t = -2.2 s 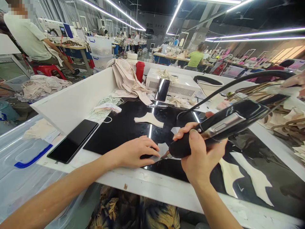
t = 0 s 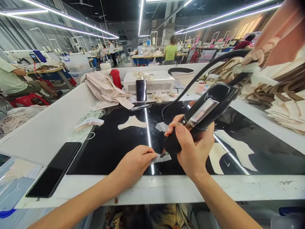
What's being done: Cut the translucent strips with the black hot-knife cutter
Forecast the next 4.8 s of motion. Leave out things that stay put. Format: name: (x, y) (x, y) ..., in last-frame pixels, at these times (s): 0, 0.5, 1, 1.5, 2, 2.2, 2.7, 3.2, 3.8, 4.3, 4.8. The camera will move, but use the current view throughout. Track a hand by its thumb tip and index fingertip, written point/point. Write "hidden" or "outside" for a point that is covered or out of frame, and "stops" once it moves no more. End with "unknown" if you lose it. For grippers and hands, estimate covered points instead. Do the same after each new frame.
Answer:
black hot-knife cutter: (203, 114) (202, 122) (203, 126) (219, 126) (217, 128) (230, 124) (216, 101) stops
translucent curved strip: (161, 158) (160, 160) (160, 161) (161, 161) (161, 161) (158, 161) (154, 160) (148, 161) (146, 158) (147, 158) (138, 138)
left hand: (152, 158)/(158, 158) (149, 162)/(159, 162) (149, 164)/(160, 165) (148, 164)/(159, 166) (148, 164)/(159, 166) (147, 158)/(156, 156) (148, 154)/(148, 157) (147, 158)/(144, 154) (144, 159)/(137, 149) (143, 155)/(139, 145) (134, 137)/(133, 130)
right hand: (174, 122)/(188, 120) (174, 128)/(187, 122) (173, 132)/(188, 123) (185, 132)/(196, 126) (189, 133)/(198, 128) (195, 131)/(208, 123) (210, 141)/(225, 130) (159, 161)/(158, 163) (158, 163)/(155, 167) (158, 165)/(155, 167) (149, 144)/(147, 147)

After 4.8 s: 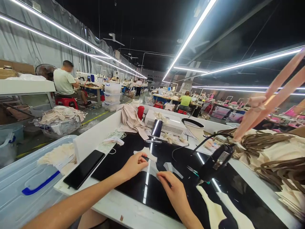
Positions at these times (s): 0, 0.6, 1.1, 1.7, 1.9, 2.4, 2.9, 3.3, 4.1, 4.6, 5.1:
translucent curved strip: (152, 167) (147, 151) (147, 153) (147, 154) (147, 154) (150, 154) hidden hidden hidden hidden hidden
translucent curved strip: hidden hidden hidden hidden hidden hidden hidden hidden (215, 214) (225, 195) (238, 215)
left hand: (148, 165)/(148, 159) (144, 147)/(144, 143) (144, 149)/(146, 146) (143, 152)/(146, 148) (143, 151)/(146, 148) (146, 152)/(149, 149) (169, 197)/(176, 204) outside outside/(211, 224) outside/(210, 225) (202, 216)/(209, 218)
right hand: (160, 176)/(157, 178) (154, 153)/(151, 156) (153, 153)/(151, 157) (153, 156)/(151, 158) (153, 156)/(151, 157) (164, 202)/(161, 204) outside (220, 228)/(215, 223) (221, 226)/(214, 226) (240, 197)/(235, 200) (267, 212)/(242, 214)

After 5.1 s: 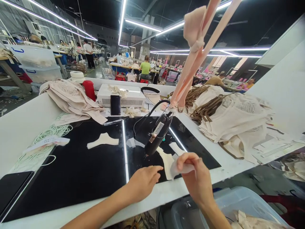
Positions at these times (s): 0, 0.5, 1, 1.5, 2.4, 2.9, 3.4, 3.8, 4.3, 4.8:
translucent curved strip: (180, 167) (131, 182) (111, 183) (108, 182) (119, 173) (117, 169) (119, 168) (117, 169) (112, 170) (105, 171)
translucent template strip: (134, 143) (134, 143) (134, 143) (134, 143) (134, 143) (134, 143) (142, 146) (128, 149) (114, 167) (101, 181)
left hand: (159, 174)/(164, 170) (131, 172)/(131, 175) (108, 171)/(107, 175) (110, 168)/(109, 172) (115, 172)/(116, 177) (112, 170)/(113, 173) (112, 170)/(115, 173) (109, 168)/(115, 169) (119, 174)/(120, 165) (96, 173)/(101, 165)
right hand: (197, 157)/(182, 165) (144, 170)/(139, 164) (127, 179)/(127, 183) (122, 186)/(122, 193) (124, 168)/(123, 172) (126, 167)/(125, 171) (131, 142)/(128, 139) (130, 141)/(129, 141) (115, 155)/(117, 155) (117, 176)/(119, 175)

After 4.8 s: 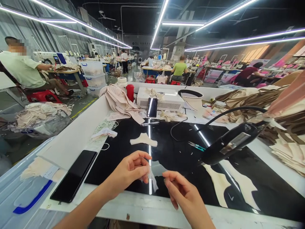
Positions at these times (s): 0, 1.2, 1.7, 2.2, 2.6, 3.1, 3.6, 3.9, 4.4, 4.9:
translucent template strip: (152, 177) (154, 180) (153, 180) (153, 174) (150, 175) (151, 174) (154, 174) (147, 185) (158, 183) (159, 187)
left hand: (151, 169)/(151, 162) (146, 175)/(141, 180) (144, 176)/(138, 178) (144, 167)/(135, 172) (140, 162)/(132, 173) (140, 168)/(135, 171) (138, 165)/(134, 168) (144, 176)/(142, 177) (156, 183)/(160, 179) (158, 181)/(157, 188)
right hand: (165, 178)/(162, 177) (158, 182)/(162, 189) (165, 179)/(166, 188) (167, 177)/(166, 186) (166, 181)/(167, 189) (166, 180)/(167, 188) (168, 181)/(166, 186) (161, 200)/(162, 189) (153, 184)/(149, 187) (164, 183)/(163, 184)

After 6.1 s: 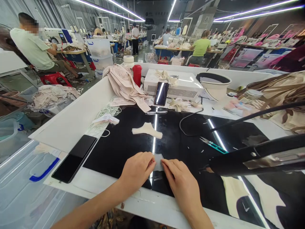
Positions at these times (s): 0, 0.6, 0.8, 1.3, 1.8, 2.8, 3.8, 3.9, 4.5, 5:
black hot-knife cutter: (262, 158) (262, 158) (262, 158) (262, 158) (262, 158) (262, 158) (213, 143) (213, 143) (212, 141) (204, 141)
translucent template strip: (158, 162) (158, 162) (157, 162) (156, 162) (159, 161) (169, 173) stops
left hand: (152, 162)/(152, 166) (153, 162)/(151, 166) (153, 161)/(151, 165) (150, 160)/(153, 161) (155, 165)/(162, 162) (164, 175)/(166, 170) (163, 173)/(164, 172) (163, 172)/(163, 173) (164, 173)/(163, 173) (163, 172)/(165, 170)

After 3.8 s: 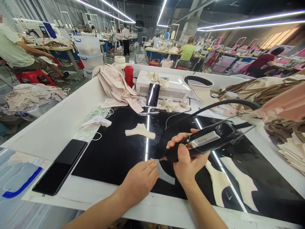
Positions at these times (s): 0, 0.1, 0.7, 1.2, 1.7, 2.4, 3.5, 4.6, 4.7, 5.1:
black hot-knife cutter: (203, 141) (202, 142) (201, 139) (194, 140) (191, 138) (248, 169) (250, 171) (247, 176) (256, 180) (202, 165)
translucent template strip: (163, 174) (164, 174) (164, 173) (164, 174) (163, 174) (164, 173) (166, 178) (167, 179) (165, 176) (147, 169)
left hand: (157, 173)/(158, 172) (157, 173)/(157, 173) (158, 173)/(158, 173) (157, 172)/(159, 170) (158, 172)/(158, 171) (158, 175)/(161, 172) (173, 179)/(171, 178) (169, 182)/(170, 176) (160, 180)/(163, 172) (134, 176)/(136, 169)
right hand: (178, 142)/(193, 133) (178, 142)/(192, 133) (179, 140)/(190, 131) (174, 141)/(186, 131) (171, 141)/(182, 130) (213, 167)/(223, 153) (209, 166)/(221, 155) (211, 172)/(220, 159) (215, 174)/(224, 159) (176, 165)/(185, 149)

